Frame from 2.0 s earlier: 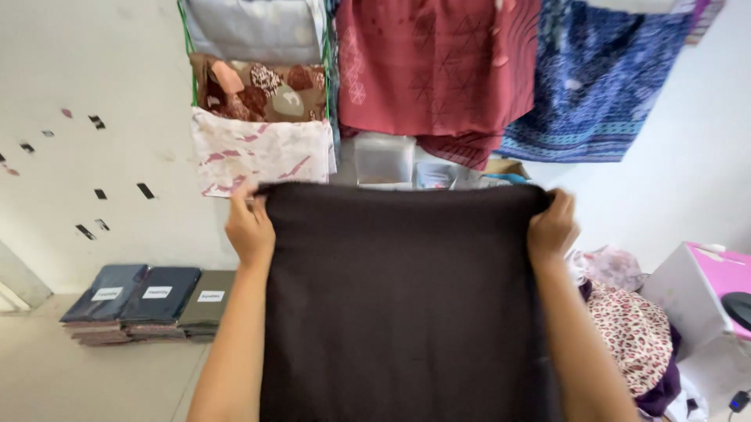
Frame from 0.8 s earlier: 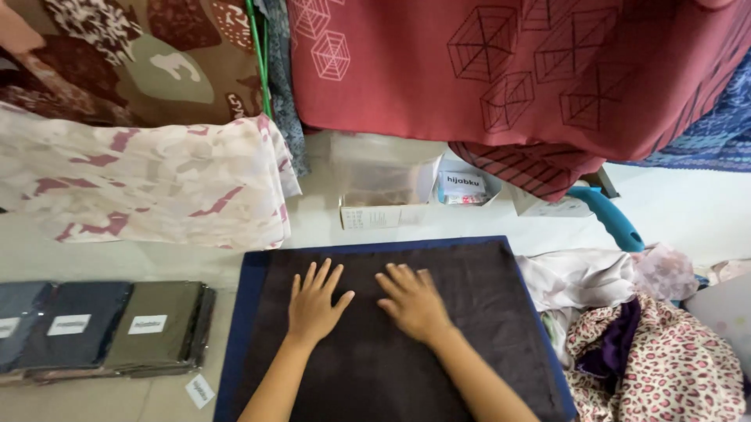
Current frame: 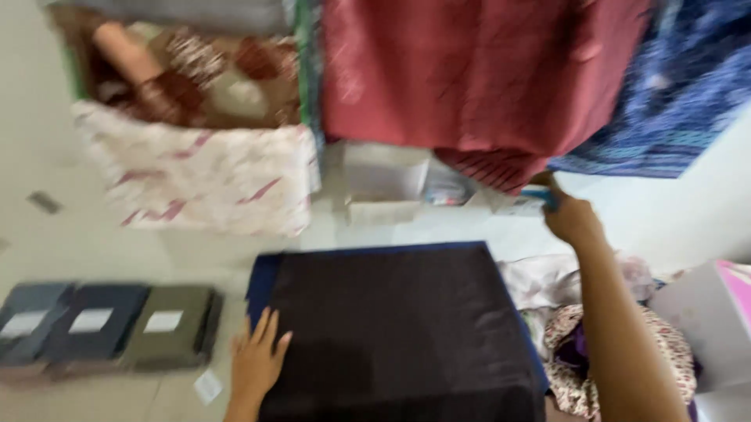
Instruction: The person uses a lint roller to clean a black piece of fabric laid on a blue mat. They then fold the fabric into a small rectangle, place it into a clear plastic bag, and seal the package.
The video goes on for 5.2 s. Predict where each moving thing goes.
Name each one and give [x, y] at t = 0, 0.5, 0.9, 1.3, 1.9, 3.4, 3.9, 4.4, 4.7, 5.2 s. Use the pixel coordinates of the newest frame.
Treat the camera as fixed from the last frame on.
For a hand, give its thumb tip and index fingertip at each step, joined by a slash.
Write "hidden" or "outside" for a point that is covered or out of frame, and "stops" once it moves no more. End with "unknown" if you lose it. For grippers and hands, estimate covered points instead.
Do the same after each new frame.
blue lint roller: [534, 195] [358, 346] [298, 267] [389, 379] [362, 279] [452, 274] [499, 371] [481, 252] [511, 255] [549, 202]
left hand: [289, 338]/[275, 312] [284, 335]/[276, 315] [282, 338]/[274, 315] [287, 334]/[277, 313] [285, 335]/[276, 315] [284, 340]/[273, 318] [282, 341]/[272, 318] [277, 343]/[269, 319] [270, 318]/[263, 298] [292, 276]/[288, 270]
right hand: [545, 208]/[553, 183] [385, 368]/[380, 340] [308, 287]/[308, 269] [416, 405]/[405, 380] [370, 309]/[371, 288] [456, 302]/[461, 284] [513, 415]/[516, 383] [490, 275]/[493, 258] [543, 276]/[534, 256] [575, 204]/[581, 192]

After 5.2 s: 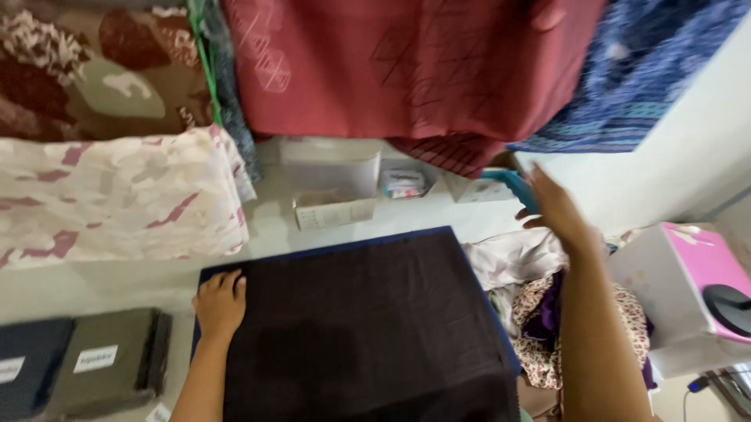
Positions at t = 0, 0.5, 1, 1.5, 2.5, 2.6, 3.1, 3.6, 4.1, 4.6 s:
black fabric: [358, 334] [354, 331] [358, 357] [377, 418] [381, 412] [377, 420] [354, 321] [351, 317] [360, 314] [360, 314]
blue lint roller: [505, 179] [505, 176] [505, 176] [505, 176] [505, 176] [505, 176] [505, 176] [505, 176] [505, 176] [490, 165]
left hand: [243, 279]/[239, 273] [242, 278]/[227, 266] [214, 310]/[202, 278] outside [215, 357]/[202, 353] [196, 372]/[179, 368] [195, 261]/[176, 263] [249, 261]/[234, 254] [272, 283]/[260, 262] [253, 309]/[240, 286]
right hand: [531, 179]/[536, 166] [445, 245]/[447, 223] [469, 261]/[471, 251] [520, 392]/[508, 384] [485, 318]/[488, 312] [508, 325]/[511, 320] [471, 212]/[477, 216] [412, 236]/[418, 219] [443, 247]/[455, 235] [501, 180]/[498, 152]

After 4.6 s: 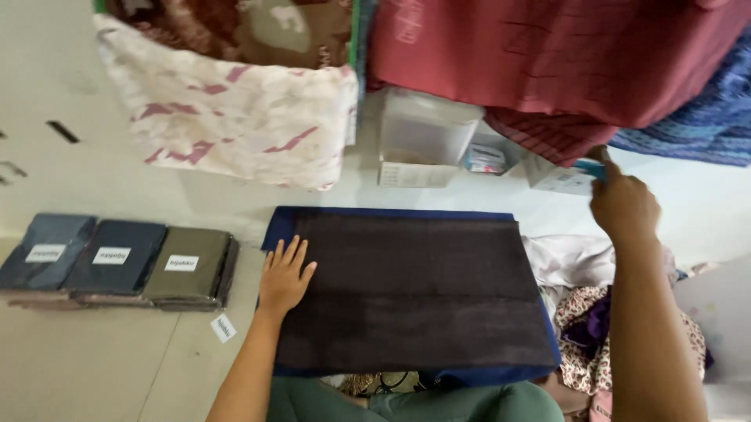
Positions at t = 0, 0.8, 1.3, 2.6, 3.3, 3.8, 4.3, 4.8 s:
black fabric: [411, 291] [411, 291] [411, 291] [411, 291] [411, 291] [411, 291] [414, 289] [412, 265]
blue lint roller: [589, 169] [344, 228] [414, 237] [502, 292] [537, 311] [607, 166] [612, 173] [612, 173]
left hand: [314, 265]/[305, 241] [310, 265]/[305, 244] [313, 264]/[308, 243] [315, 264]/[308, 242] [315, 263]/[308, 239] [334, 329]/[337, 296] [296, 357]/[308, 340] [298, 283]/[295, 280]
right hand: [600, 187]/[603, 157] [354, 250]/[355, 232] [420, 264]/[423, 246] [508, 328]/[513, 306] [548, 347]/[557, 322] [619, 186]/[625, 170] [463, 367]/[461, 334] [547, 299]/[546, 298]

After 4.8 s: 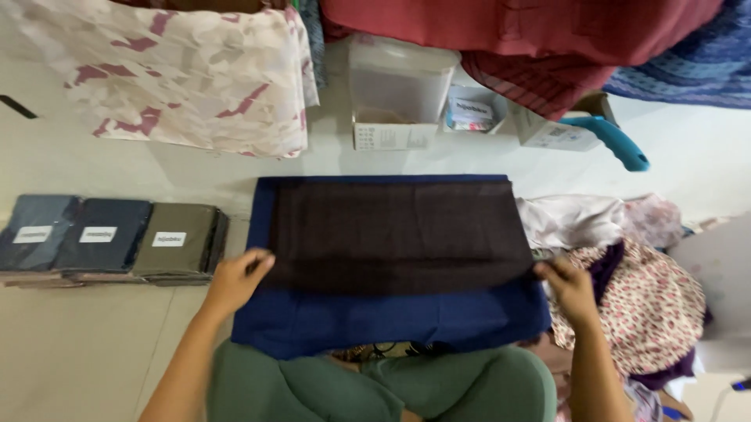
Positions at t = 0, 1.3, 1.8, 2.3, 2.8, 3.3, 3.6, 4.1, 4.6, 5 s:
black fabric: [397, 237] [394, 230] [392, 259] [398, 261] [404, 260] stops
blue lint roller: [601, 131] [601, 131] [601, 131] [601, 131] [601, 131] [590, 120] [575, 153] [347, 269] [534, 276] [395, 254]
left hand: [274, 260]/[273, 257] [248, 217]/[237, 213] [282, 221]/[269, 217] [329, 250]/[325, 231] [341, 265]/[328, 233] [316, 257]/[307, 232] stops
right hand: [535, 267]/[535, 266] [550, 209]/[550, 205] [512, 223]/[514, 213] [432, 246]/[431, 229] [537, 236]/[542, 215] [610, 131]/[612, 113] [610, 207]/[605, 191] [382, 270]/[365, 265] [579, 282]/[551, 268] [423, 262]/[413, 247]

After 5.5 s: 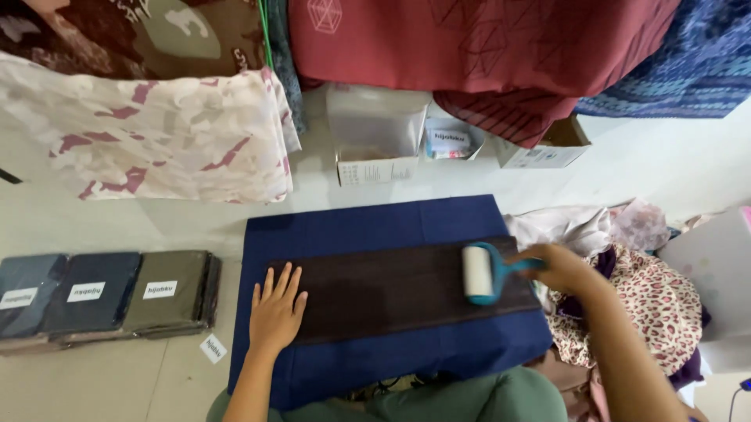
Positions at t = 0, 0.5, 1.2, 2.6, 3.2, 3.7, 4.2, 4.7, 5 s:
black fabric: [399, 290] [399, 290] [390, 292] [454, 274] [468, 276] [471, 281] [469, 281] [397, 247] [371, 256]
blue lint roller: [490, 272] [562, 192] [572, 151] stops
left hand: [305, 294]/[299, 268] [303, 292]/[296, 268] [271, 288]/[254, 278] [525, 256]/[507, 255] [453, 285]/[445, 257] [420, 285]/[408, 277] [427, 278]/[417, 269] [375, 207]/[358, 186] [362, 314]/[357, 316]
right hand: [521, 275]/[505, 262] [599, 225]/[591, 207] [447, 267]/[436, 233] [546, 251]/[513, 241] [534, 279]/[529, 249] [403, 254]/[400, 237] [476, 240]/[478, 223] [445, 189]/[449, 172] [453, 292]/[435, 289]

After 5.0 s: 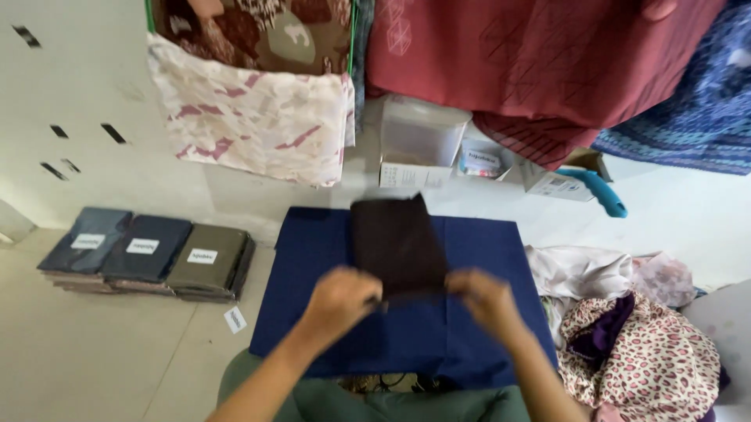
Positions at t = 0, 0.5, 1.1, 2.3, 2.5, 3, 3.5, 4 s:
black fabric: [397, 249] [392, 300] [390, 271] [400, 292] [401, 287] [401, 288] [426, 308] [472, 309]
left hand: [380, 298]/[376, 297] [378, 361]/[364, 349] [368, 248]/[351, 250] [376, 285]/[364, 283] [379, 272]/[365, 272] [382, 273]/[368, 270] [417, 263]/[415, 262] [456, 143]/[451, 112]
right hand: [465, 294]/[449, 287] [436, 357]/[433, 352] [416, 245]/[423, 245] [430, 284]/[433, 283] [430, 271]/[435, 275] [402, 264]/[402, 245] [429, 302]/[427, 271] [483, 299]/[476, 282]

